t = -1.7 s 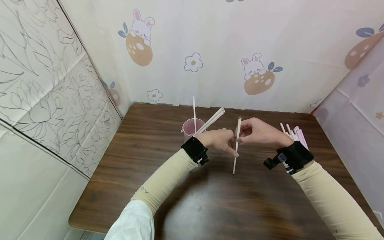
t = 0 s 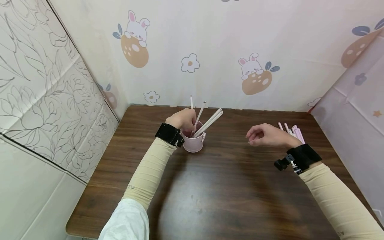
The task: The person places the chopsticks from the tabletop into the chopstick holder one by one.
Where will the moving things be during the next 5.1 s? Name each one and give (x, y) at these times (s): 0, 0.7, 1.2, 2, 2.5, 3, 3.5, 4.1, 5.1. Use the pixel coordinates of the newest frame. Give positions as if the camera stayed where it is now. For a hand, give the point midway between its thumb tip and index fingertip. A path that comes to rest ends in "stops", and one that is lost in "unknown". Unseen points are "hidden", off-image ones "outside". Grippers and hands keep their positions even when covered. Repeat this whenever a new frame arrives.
white chopstick: (198, 120) (206, 123) hidden hidden hidden hidden hidden hidden hidden
pink chopstick: hidden hidden hidden (289, 147) (286, 148) (261, 153) (237, 143) (228, 140) (191, 108)
left hand: (199, 130) (198, 132) (201, 133) (226, 151) (228, 155) (230, 152) (237, 153) (232, 153) (200, 119)
right hand: (256, 142) (263, 139) (289, 137) (293, 137) (289, 139) (262, 145) (244, 141) (235, 140) (259, 139)

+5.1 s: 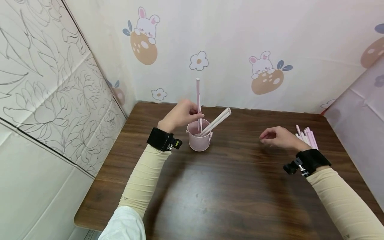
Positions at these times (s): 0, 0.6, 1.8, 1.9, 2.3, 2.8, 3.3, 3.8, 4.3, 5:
pink chopstick: (199, 107) (208, 118) (212, 122) stops
left hand: (208, 118) (208, 130) (206, 128) (209, 126) (251, 143) (242, 155) (239, 157) stops
right hand: (268, 140) (274, 141) (276, 142) (276, 142) (273, 142) (277, 145) (297, 138) (309, 139) (307, 139) (304, 144)

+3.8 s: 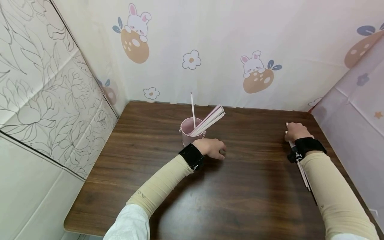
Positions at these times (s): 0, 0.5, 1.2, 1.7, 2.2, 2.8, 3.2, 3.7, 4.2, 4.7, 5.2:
white chopstick: hidden hidden (292, 158) (262, 159) (240, 153) (234, 143) (231, 142) (228, 141) (194, 104) (194, 114) (200, 120)
left hand: (231, 155) (231, 155) (230, 155) (230, 155) (236, 163) (229, 160) (237, 158) (234, 153) (207, 119) (202, 123) (202, 130)
right hand: (298, 136) (296, 136) (293, 141) (264, 141) (250, 134) (244, 130) (240, 131) (240, 130) (251, 133) (261, 133) (280, 128)

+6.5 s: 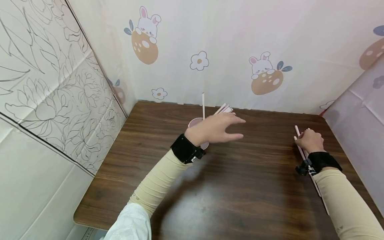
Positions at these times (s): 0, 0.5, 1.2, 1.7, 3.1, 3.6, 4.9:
pink chopstick: (305, 163) (306, 163) (302, 162) (292, 162) (238, 135) (225, 124) (212, 121)
left hand: (249, 129) (248, 128) (247, 158) (243, 157) (243, 152) (232, 142) (205, 136)
right hand: (307, 140) (307, 143) (301, 146) (292, 147) (249, 122) (250, 128) (300, 137)

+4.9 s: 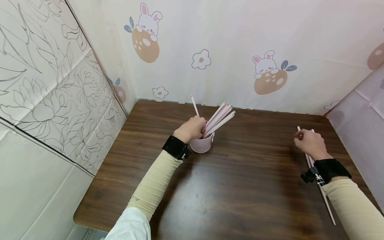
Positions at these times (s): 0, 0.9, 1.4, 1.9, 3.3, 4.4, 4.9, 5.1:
pink chopstick: (310, 160) (310, 158) (310, 158) (300, 160) (250, 134) (217, 111) (205, 114) (208, 118)
left hand: (207, 136) (224, 145) (227, 150) (232, 154) (248, 151) (225, 127) (213, 125) (212, 129)
right hand: (304, 138) (309, 146) (310, 146) (303, 149) (254, 132) (256, 140) (284, 136) (294, 137)

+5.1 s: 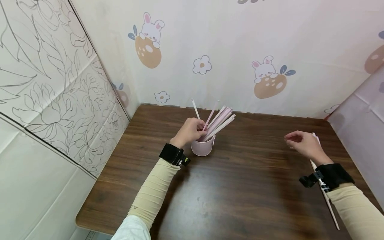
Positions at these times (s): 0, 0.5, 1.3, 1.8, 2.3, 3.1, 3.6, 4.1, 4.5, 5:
white chopstick: hidden hidden (320, 181) (317, 180) (303, 157) (254, 142) (247, 143) (216, 118) (196, 109) (210, 123)
left hand: (213, 132) (212, 134) (213, 130) (218, 134) (236, 145) (258, 151) (254, 150) (224, 127) (206, 115) (207, 132)
right hand: (294, 140) (304, 142) (318, 148) (318, 148) (295, 135) (263, 131) (260, 133) (259, 158) (282, 158) (314, 154)

